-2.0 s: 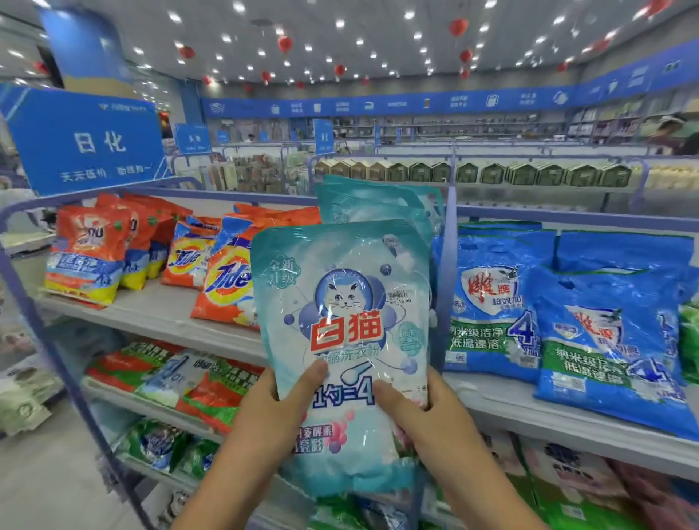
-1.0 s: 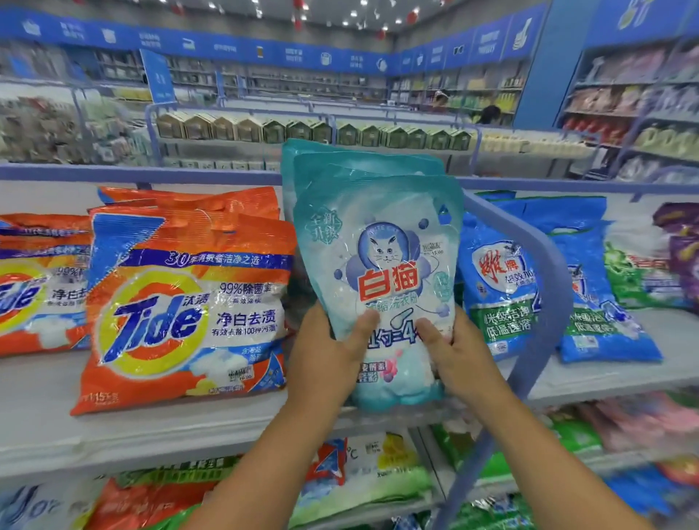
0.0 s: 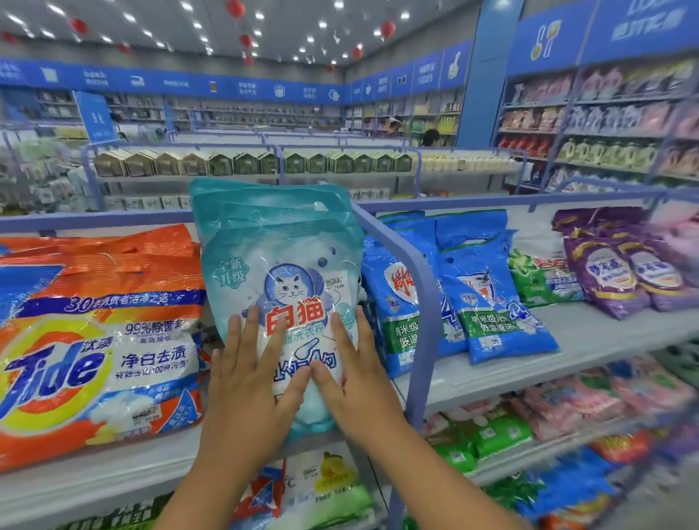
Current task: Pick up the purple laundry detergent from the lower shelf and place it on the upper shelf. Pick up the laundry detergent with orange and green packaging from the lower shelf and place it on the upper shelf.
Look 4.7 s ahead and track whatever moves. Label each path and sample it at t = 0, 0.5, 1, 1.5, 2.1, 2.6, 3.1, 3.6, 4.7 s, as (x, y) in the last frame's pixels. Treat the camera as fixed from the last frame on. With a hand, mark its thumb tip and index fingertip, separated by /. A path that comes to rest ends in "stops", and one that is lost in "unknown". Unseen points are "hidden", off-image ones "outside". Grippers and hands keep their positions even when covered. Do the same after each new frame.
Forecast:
small orange Tide detergent bag: (260, 492) (260, 492) (260, 492) (260, 492) (260, 492) (260, 492) (225, 483) (229, 502) outside
left hand: (303, 371)/(281, 318) (341, 457)/(333, 400) outside/(430, 500) outside outside outside outside outside outside
right hand: (313, 361)/(336, 307) (359, 447)/(370, 391) outside/(513, 506) outside/(567, 524) outside outside (237, 495)/(273, 483) (238, 500)/(253, 502) outside

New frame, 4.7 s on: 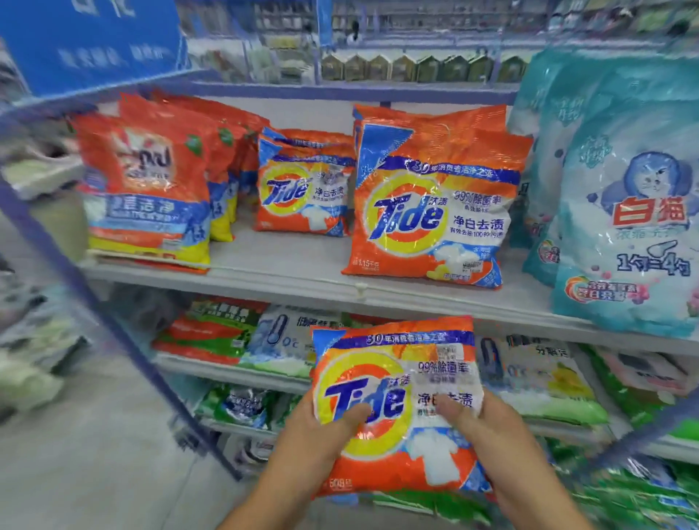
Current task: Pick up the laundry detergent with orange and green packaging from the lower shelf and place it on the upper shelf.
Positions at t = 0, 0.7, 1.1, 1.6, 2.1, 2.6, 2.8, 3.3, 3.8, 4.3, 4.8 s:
small orange Tide detergent bag: (399, 404) (281, 180) (292, 200) (295, 206) stops
orange and green OMO detergent bag: (378, 356) (378, 356) (378, 356) (378, 356) (380, 355) (377, 393) (377, 392) (372, 396) (291, 371) (215, 325) (221, 334)
left hand: (369, 404)/(356, 390) (244, 180)/(238, 159) (280, 223)/(270, 181) (270, 287)/(270, 258) (339, 368)/(328, 360) (333, 396)/(333, 404) (352, 382)/(349, 398) (344, 401)/(339, 389) (250, 366)/(249, 355) (180, 292)/(175, 285) (201, 331)/(201, 307)
right hand: (435, 400)/(428, 391) (314, 186)/(312, 177) (296, 220)/(326, 193) (289, 352)/(281, 324) (399, 365)/(427, 372) (387, 403)/(390, 407) (381, 383)/(400, 396) (383, 396)/(403, 387) (300, 367)/(315, 355) (219, 299)/(234, 294) (238, 318)/(248, 325)

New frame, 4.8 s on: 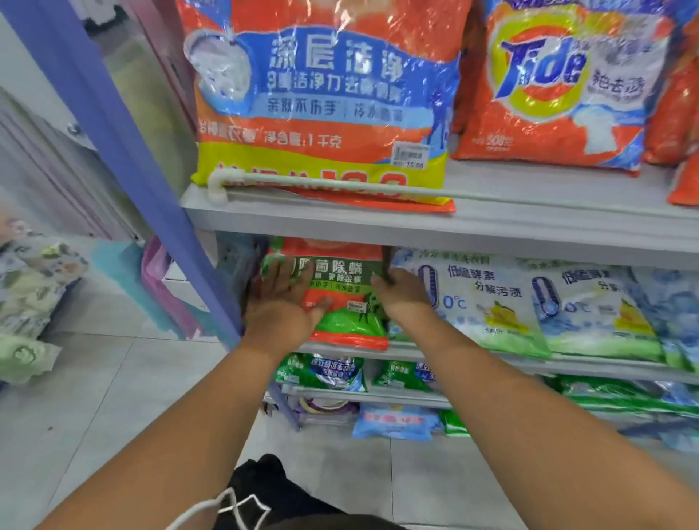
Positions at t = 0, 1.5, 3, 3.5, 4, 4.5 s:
orange and green OMO detergent bag: (328, 293) (306, 294) stops
white and blue 0°C detergent bag: (470, 301) (480, 297) (574, 312) (577, 322) (561, 306) (561, 306)
left hand: (329, 295)/(309, 260) (484, 288)/(431, 297) (571, 261)/(565, 262) (617, 305)/(560, 280) (638, 318)/(587, 282) outside/(697, 325)
right hand: (372, 273)/(376, 280) (543, 287)/(545, 271) (648, 278)/(645, 265) (642, 319)/(634, 291) outside outside

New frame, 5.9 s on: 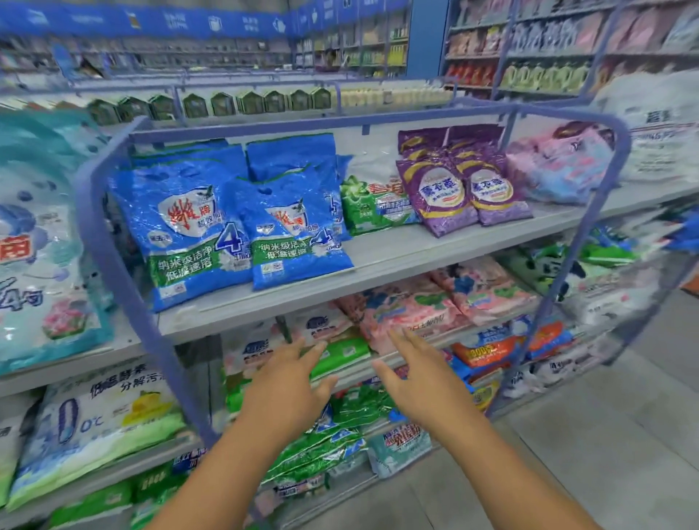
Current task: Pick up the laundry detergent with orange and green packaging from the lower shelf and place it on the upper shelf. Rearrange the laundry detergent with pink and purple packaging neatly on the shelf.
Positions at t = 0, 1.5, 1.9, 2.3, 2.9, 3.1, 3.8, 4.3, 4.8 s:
pink and blue OMO detergent bag: hidden (583, 161) (583, 161) (583, 161) (572, 167) (576, 163) (564, 162) (567, 161) (592, 148)
pink and blue OMO detergent bag: (557, 169) (557, 169) (557, 169) (557, 169) (557, 169) (557, 169) (562, 178) (582, 175) (658, 128)
left hand: (335, 373)/(322, 334) (671, 232)/(645, 212) (655, 189)/(637, 172) (610, 174)/(590, 159) (570, 150)/(541, 161) (571, 149)/(554, 156) (562, 164)/(546, 151) (578, 167)/(581, 151) (666, 126)/(678, 128)
right hand: (374, 360)/(388, 323) (673, 231)/(673, 218) (668, 190)/(670, 180) (627, 167)/(621, 157) (587, 147)/(588, 142) (588, 146)/(590, 141) (579, 145)/(583, 136) (581, 144)/(584, 136) (603, 142)/(602, 135)

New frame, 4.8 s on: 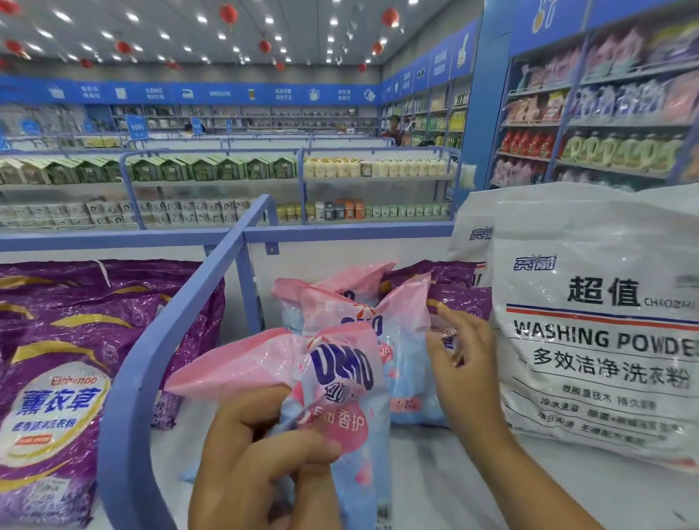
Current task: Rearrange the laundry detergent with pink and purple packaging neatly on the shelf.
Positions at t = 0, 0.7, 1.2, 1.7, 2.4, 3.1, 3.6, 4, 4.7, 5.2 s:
pink and blue OMO detergent bag: (388, 344) (332, 273) stops
pink and blue OMO detergent bag: (322, 421) (375, 385) (371, 381) (337, 367) (339, 362) (330, 366) (271, 374) stops
purple lavender detergent bag: (464, 317) (464, 317) (464, 317) (464, 317) (464, 317) (464, 317) (464, 317) (435, 349) (423, 399) (339, 376)
purple lavender detergent bag: (442, 274) (442, 274) (442, 274) (442, 274) (442, 274) (442, 274) (442, 274) (442, 274) (442, 274) (431, 317)
left hand: (329, 431)/(346, 465) (338, 332)/(328, 332) (330, 307)/(331, 316) (291, 292)/(281, 296) (293, 272)/(287, 293) (373, 370)/(347, 317) (390, 350)/(367, 311) (387, 349)/(363, 310) (419, 405)/(397, 373) (315, 369)/(308, 356)
right hand: (431, 333)/(431, 314) (385, 313)/(393, 331) (407, 310)/(417, 312) (364, 294)/(374, 293) (378, 281)/(378, 286) (376, 332)/(386, 309) (452, 348)/(468, 330) (447, 328)/(448, 338) (461, 324)/(448, 329) (420, 337)/(448, 340)

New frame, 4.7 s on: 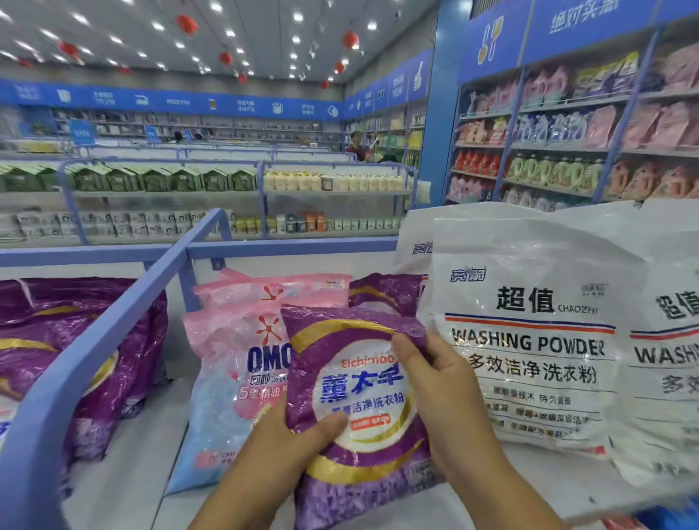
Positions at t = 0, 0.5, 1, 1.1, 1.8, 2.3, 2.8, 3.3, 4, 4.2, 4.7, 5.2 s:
purple lavender detergent bag: (358, 410) (276, 394) (270, 398) (267, 399) outside hidden hidden outside outside outside outside outside
purple lavender detergent bag: (386, 297) (380, 328) (382, 349) (386, 349) (443, 455) outside outside outside outside (14, 450) (46, 441) (17, 441)
left hand: (356, 417)/(340, 386) (258, 387)/(251, 373) (254, 390)/(244, 378) (255, 390)/(245, 378) (244, 475)/(244, 470) unknown
right hand: (397, 335)/(387, 340) (368, 349)/(396, 350) (368, 357)/(374, 354) (383, 357)/(388, 348) (464, 458)/(466, 461) outside outside outside outside/(46, 407) (23, 424)/(31, 414) (69, 406)/(69, 409) (42, 392)/(74, 379)

